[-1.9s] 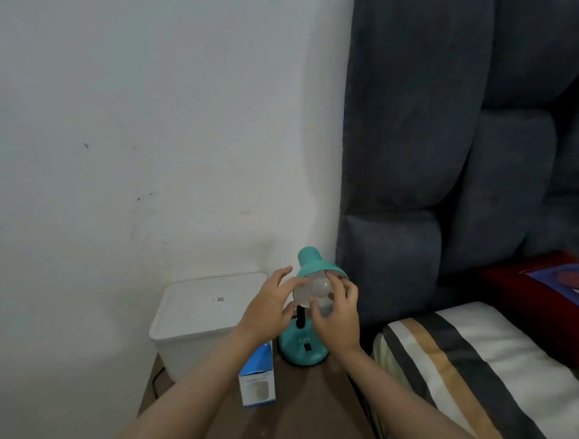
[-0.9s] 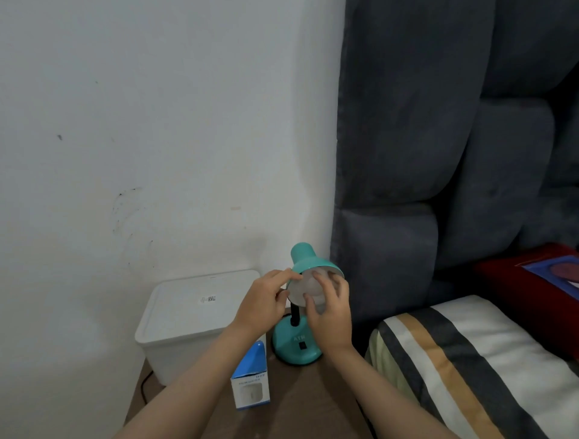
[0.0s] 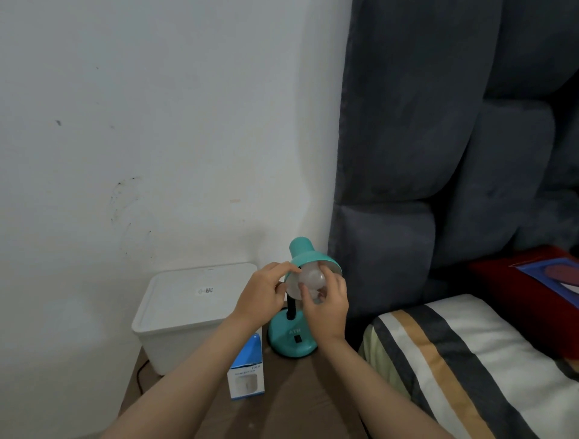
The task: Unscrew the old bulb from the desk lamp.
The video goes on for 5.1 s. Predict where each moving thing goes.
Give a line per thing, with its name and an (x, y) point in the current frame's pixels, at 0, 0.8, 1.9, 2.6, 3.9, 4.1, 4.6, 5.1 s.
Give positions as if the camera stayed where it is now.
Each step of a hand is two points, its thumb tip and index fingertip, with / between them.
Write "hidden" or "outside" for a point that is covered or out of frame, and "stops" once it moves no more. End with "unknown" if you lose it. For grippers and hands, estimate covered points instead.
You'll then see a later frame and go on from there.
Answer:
white light bulb: (312, 277) (308, 285) (308, 286) (313, 286) (313, 289) (310, 290) (316, 301) (331, 352)
left hand: (281, 286)/(300, 272) (281, 286)/(299, 273) (282, 286)/(299, 276) (280, 286)/(297, 276) (280, 287)/(297, 276) (278, 287)/(295, 276) (279, 285)/(295, 275) (279, 314)/(282, 279)
right hand: (303, 285)/(318, 265) (308, 291)/(307, 268) (308, 291)/(313, 266) (301, 287)/(316, 263) (301, 287)/(320, 263) (303, 287)/(314, 265) (308, 301)/(317, 277) (313, 319)/(334, 301)

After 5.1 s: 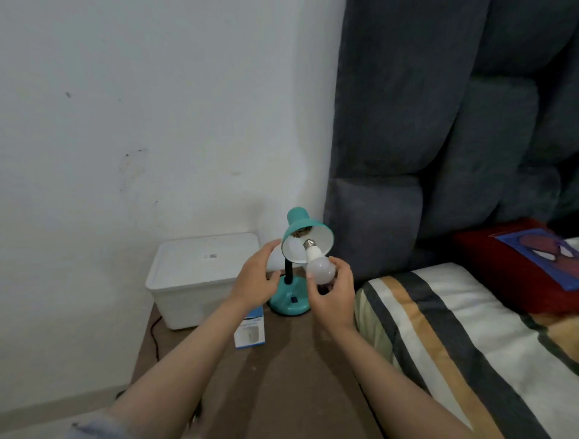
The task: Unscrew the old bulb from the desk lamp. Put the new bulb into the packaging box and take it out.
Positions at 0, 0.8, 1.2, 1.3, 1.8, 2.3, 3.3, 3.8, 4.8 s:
white light bulb: (319, 265) (283, 329) (275, 321) (282, 327) stops
white light bulb: hidden hidden hidden hidden (243, 327) (240, 329) (241, 302) (254, 314) (258, 324)
blue and white bulb box: (250, 329) (248, 318) (247, 319) (248, 319) (244, 333) (243, 336) stops
left hand: (278, 272)/(281, 242) (244, 318)/(232, 305) (245, 318)/(234, 306) (245, 318)/(235, 306) (242, 332)/(227, 309) (243, 337)/(227, 302) (242, 337)/(227, 304) (242, 336)/(226, 303) (239, 335)/(229, 315)
right hand: (308, 276)/(327, 261) (273, 331)/(286, 319) (266, 314)/(269, 302) (261, 316)/(262, 303) (257, 329)/(252, 309) (253, 321)/(253, 296) (236, 297)/(242, 284) (244, 287)/(250, 287) (244, 324)/(248, 315)

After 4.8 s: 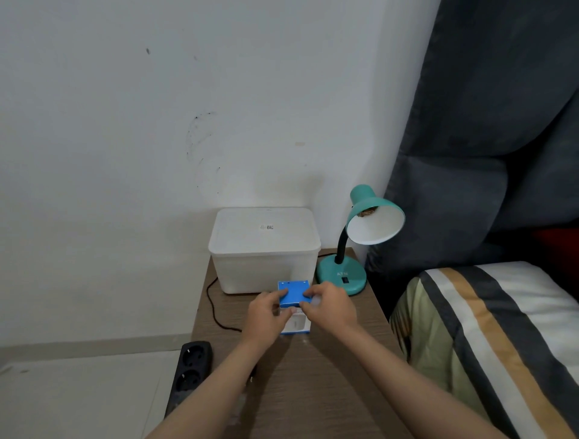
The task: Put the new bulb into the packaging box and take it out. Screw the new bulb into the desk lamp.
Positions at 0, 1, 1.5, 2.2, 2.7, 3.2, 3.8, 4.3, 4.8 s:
white light bulb: (316, 300) (394, 247) (379, 226) (379, 224) (382, 223) (383, 223) (381, 223) stops
left hand: (296, 307)/(285, 287) (344, 247)/(344, 225) (352, 221)/(367, 212) (349, 223)/(370, 214) (351, 223)/(369, 217) stops
right hand: (302, 298)/(305, 290) (379, 255)/(398, 230) (365, 234)/(385, 216) (365, 228)/(383, 214) (371, 223)/(391, 218) (372, 223)/(390, 223) (371, 224)/(390, 223) (364, 229)/(391, 219) (365, 236)/(384, 217)

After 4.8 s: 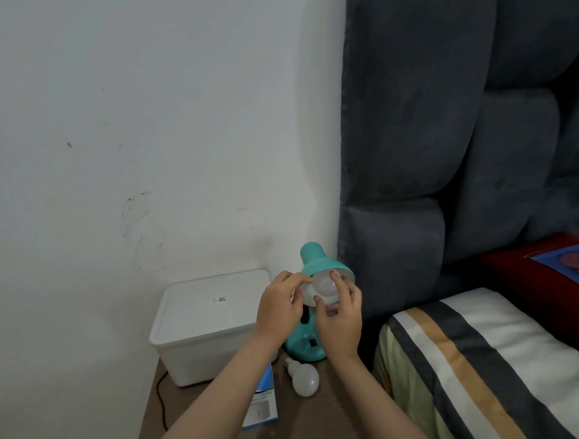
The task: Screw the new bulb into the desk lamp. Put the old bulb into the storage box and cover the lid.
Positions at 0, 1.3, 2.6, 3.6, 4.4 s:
left hand: (298, 288)/(312, 280) (297, 291)/(312, 282) (297, 290)/(311, 282) (269, 318)/(267, 297) (194, 335)/(169, 315)
right hand: (316, 297)/(331, 274) (314, 293)/(331, 277) (313, 289)/(333, 275) (282, 314)/(288, 309) (230, 328)/(263, 291)

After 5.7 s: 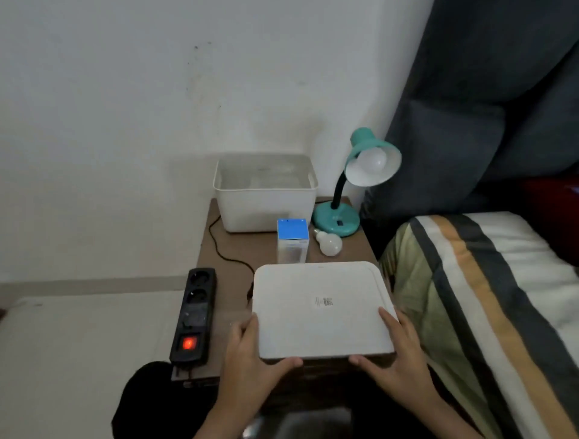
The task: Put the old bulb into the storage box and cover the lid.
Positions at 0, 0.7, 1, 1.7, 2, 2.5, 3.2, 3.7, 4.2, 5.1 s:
white light bulb: (328, 243) (328, 243) (327, 241) (289, 164) (277, 171) (278, 171) (278, 171) (278, 171) (278, 171) hidden
white storage box lid: (321, 309) (326, 331) (326, 331) (326, 331) (326, 331) (326, 331) (322, 328) (319, 305) (275, 209) (268, 174)
left hand: (301, 362)/(262, 308) (286, 298)/(260, 270) (258, 204)/(223, 185) (252, 186)/(214, 177) (253, 187)/(215, 177) (253, 186)/(214, 177) (301, 323)/(277, 306) (304, 337)/(278, 308) (247, 220)/(227, 205) (243, 171)/(228, 170)
right hand: (352, 358)/(377, 305) (337, 282)/(352, 261) (321, 250)/(331, 230) (286, 172)/(293, 153) (278, 177)/(279, 163) (287, 168)/(293, 150) (361, 331)/(373, 307) (361, 322)/(377, 299) (309, 213)/(322, 200) (290, 172)/(300, 166)

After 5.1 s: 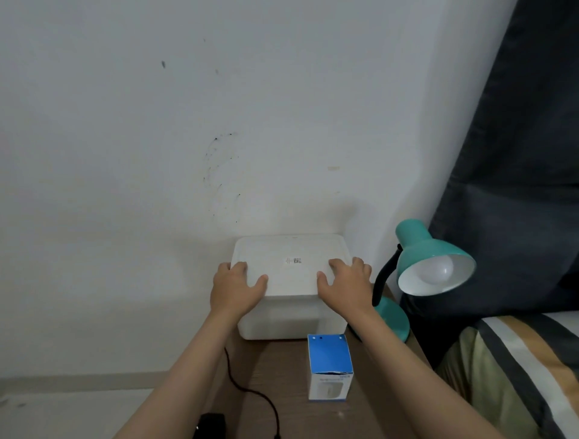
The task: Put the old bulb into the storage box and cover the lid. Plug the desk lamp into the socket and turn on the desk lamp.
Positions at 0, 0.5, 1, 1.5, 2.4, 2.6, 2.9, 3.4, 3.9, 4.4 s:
black plug with cord: outside outside outside outside outside outside (204, 431) (198, 437) stops
left hand: (265, 273)/(246, 269) (263, 277)/(246, 259) (265, 281)/(241, 260) outside outside outside outside outside outside outside
right hand: (321, 272)/(332, 260) (323, 277)/(333, 263) (318, 277)/(327, 266) outside/(272, 436) (247, 438)/(241, 427) (220, 434)/(225, 419) (201, 427)/(197, 419) (198, 434)/(193, 431) outside/(198, 437) outside/(208, 434)

